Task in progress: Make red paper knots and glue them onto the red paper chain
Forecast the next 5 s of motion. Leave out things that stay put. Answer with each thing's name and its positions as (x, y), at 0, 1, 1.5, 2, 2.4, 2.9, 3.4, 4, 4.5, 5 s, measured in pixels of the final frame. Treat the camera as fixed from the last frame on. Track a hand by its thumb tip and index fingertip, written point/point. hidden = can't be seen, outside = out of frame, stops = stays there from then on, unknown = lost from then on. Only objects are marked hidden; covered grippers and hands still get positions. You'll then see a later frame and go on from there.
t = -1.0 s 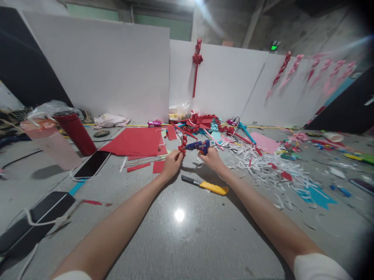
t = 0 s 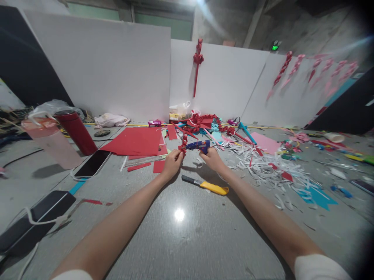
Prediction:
blue hot glue gun: (199, 145) (206, 145) (203, 151) (214, 160) stops
left hand: (183, 153)/(184, 158) (183, 153)/(183, 159) (183, 153)/(184, 159) (185, 153)/(186, 158) (188, 156)/(187, 156) (187, 151)/(186, 150) (185, 153)/(187, 150) (186, 156)/(189, 151) stops
right hand: (200, 153)/(205, 157) (207, 149)/(205, 149) (211, 157)/(205, 147) (194, 151)/(191, 150) (189, 153)/(188, 153) (189, 152)/(188, 153) (188, 154)/(190, 157) stops

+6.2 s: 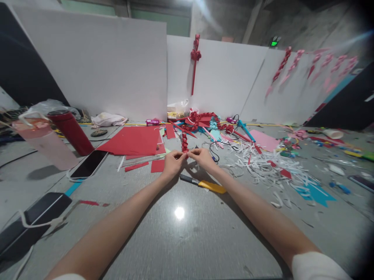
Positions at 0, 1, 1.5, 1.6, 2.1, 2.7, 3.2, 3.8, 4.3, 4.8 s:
red braided paper chain: (185, 144) (185, 144) (183, 149) (183, 149) (189, 151) stops
yellow utility knife: (203, 184) (203, 184) (203, 184) (203, 184) (200, 183) (202, 182) (199, 194) stops
small red paper rectangle: (157, 166) (157, 166) (157, 166) (157, 166) (166, 166) (167, 166) (168, 165) (170, 162) (176, 162) (179, 169)
thin white tape roll: (226, 173) (226, 173) (226, 173) (226, 173) (226, 173) (226, 173) (224, 171) (206, 170) (204, 172) (203, 169)
left hand: (188, 154)/(187, 157) (185, 155)/(185, 157) (189, 160)/(190, 163) (189, 161)/(190, 163) (170, 163)/(170, 158) (166, 170)/(166, 161) (165, 168)/(168, 160) (169, 166)/(170, 156) (179, 170)/(169, 164) (175, 166)/(174, 160)
right hand: (187, 153)/(187, 157) (187, 154)/(187, 159) (188, 178)/(187, 180) (190, 182)/(190, 183) (196, 181)/(195, 180) (198, 185)/(199, 182) (220, 175)/(223, 175) (213, 168)/(205, 161) (207, 170)/(203, 164) (206, 175)/(203, 164)

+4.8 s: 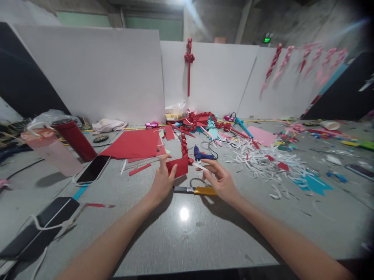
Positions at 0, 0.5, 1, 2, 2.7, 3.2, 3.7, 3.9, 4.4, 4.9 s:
small red paper rectangle: (178, 167) (187, 180) (187, 181) (187, 181) (190, 183) (186, 176) (191, 181) stops
thin white tape roll: (201, 166) (197, 171) (199, 169) (199, 169) (201, 176) stops
left hand: (175, 166)/(174, 160) (189, 174)/(192, 171) (190, 175)/(190, 174) (190, 174)/(189, 176) (191, 176)/(192, 179) (186, 172)/(183, 166) (191, 176)/(194, 177) (192, 176)/(196, 177) stops
right hand: (205, 171)/(202, 162) (197, 181)/(192, 169) (197, 181)/(189, 170) (196, 183)/(189, 172) (198, 177)/(193, 176) (197, 175)/(195, 177) (197, 176)/(195, 181) stops

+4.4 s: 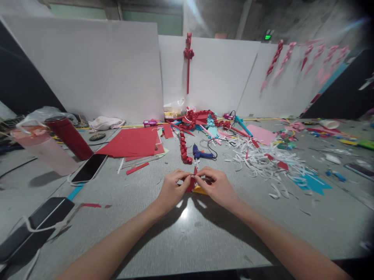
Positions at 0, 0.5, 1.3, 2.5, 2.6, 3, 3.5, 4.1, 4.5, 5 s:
small red paper rectangle: (191, 183) (191, 183) (192, 183) (187, 179) (187, 179) (184, 177) (184, 176) (185, 176) (186, 177) (194, 183)
thin white tape roll: (199, 177) (199, 177) (200, 178) (196, 179) (196, 179) (199, 172) (202, 172) (206, 174) (207, 174) (210, 172)
left hand: (191, 177)/(195, 178) (191, 177)/(195, 179) (191, 177)/(195, 180) (188, 173)/(189, 177) (186, 172)/(187, 177) (182, 166)/(181, 171) (179, 162)/(176, 168) (177, 161)/(174, 167) (178, 162)/(174, 167) (183, 171)/(181, 175)
right hand: (196, 177)/(194, 181) (196, 177)/(195, 181) (197, 178)/(195, 182) (195, 178)/(189, 173) (195, 177)/(191, 168) (200, 171)/(196, 165) (200, 171)/(197, 167) (201, 171)/(197, 170) (202, 170)/(199, 170) (207, 169)/(207, 175)

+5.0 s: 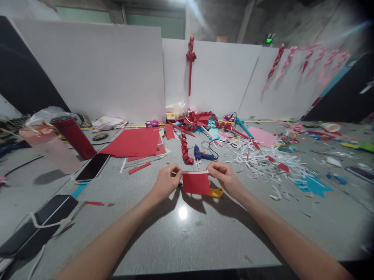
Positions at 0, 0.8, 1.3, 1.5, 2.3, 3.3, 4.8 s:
yellow utility knife: (213, 192) (213, 192) (200, 183) (210, 177) (198, 175) stops
small red paper rectangle: (196, 183) (187, 184) (180, 168) (180, 168) (189, 185) (188, 187) (189, 188)
thin white tape roll: (212, 173) (191, 169) (171, 162) (171, 162) (187, 167) stops
left hand: (185, 171)/(183, 175) (191, 172)/(191, 179) (180, 161)/(179, 162) (179, 162)/(179, 162) (192, 177)/(192, 177) (192, 177)/(193, 177) (191, 178)/(193, 183)
right hand: (208, 169)/(209, 176) (198, 176)/(196, 173) (200, 187)/(202, 185) (210, 180)/(212, 180) (201, 178)/(197, 178) (201, 179)/(196, 179) (202, 180)/(200, 183)

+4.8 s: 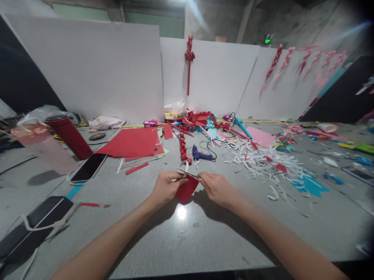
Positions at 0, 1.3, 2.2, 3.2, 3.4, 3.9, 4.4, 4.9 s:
yellow utility knife: (198, 177) hidden (204, 190) stops
small red paper rectangle: (186, 189) (191, 195) (181, 184) (178, 169) (179, 171) (184, 173) (189, 169) (187, 172)
thin white tape roll: (185, 170) (194, 181) (197, 182) (198, 179) (199, 178) (198, 178) (193, 182) (190, 183)
left hand: (189, 179)/(190, 184) (193, 186)/(196, 188) (184, 170)/(184, 168) (172, 166)/(172, 155) (173, 168)/(177, 159) (178, 176)/(187, 171) (184, 181)/(194, 172) (186, 180)/(190, 178)
right hand: (200, 181)/(198, 183) (197, 184)/(193, 182) (195, 185)/(190, 173) (197, 179)/(199, 177) (198, 179)/(199, 179) (197, 183)/(197, 182) (195, 189)/(195, 186) (192, 190)/(193, 185)

